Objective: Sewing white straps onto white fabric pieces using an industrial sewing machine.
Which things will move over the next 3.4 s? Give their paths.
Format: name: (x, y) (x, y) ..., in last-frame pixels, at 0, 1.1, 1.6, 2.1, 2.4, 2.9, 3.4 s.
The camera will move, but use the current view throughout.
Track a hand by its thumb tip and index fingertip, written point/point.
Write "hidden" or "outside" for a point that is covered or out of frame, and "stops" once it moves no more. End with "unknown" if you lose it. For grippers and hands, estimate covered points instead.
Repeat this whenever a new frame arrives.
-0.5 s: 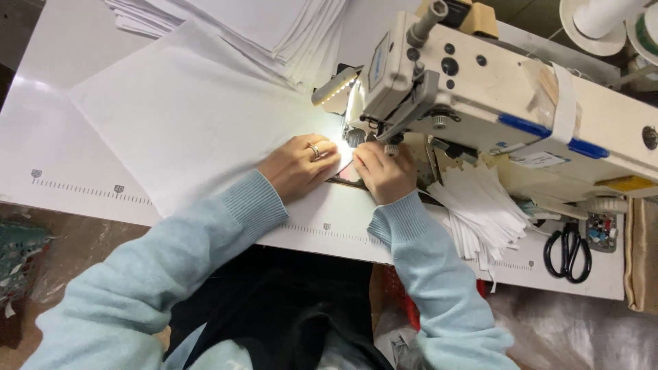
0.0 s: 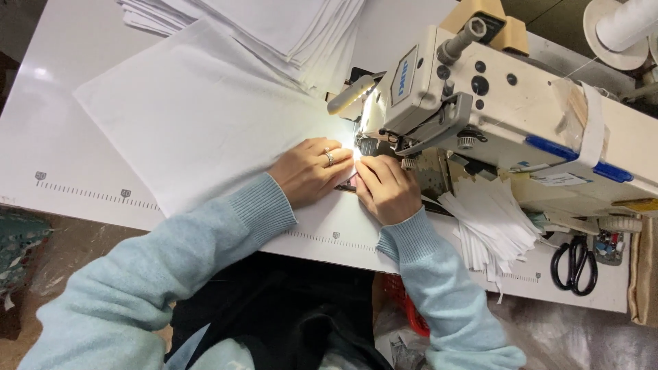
white fabric piece with red mark: (206, 118) (206, 108) (208, 112) (216, 143) (195, 164) outside outside
left hand: (347, 173)/(352, 161) (343, 154)/(350, 143) (307, 216)/(312, 169) (198, 245)/(211, 196) (154, 234)/(173, 196) outside outside
right hand: (357, 173)/(356, 162) (388, 141)/(371, 139) (381, 151)/(376, 143) (230, 258)/(230, 210) (230, 260)/(205, 261) outside outside

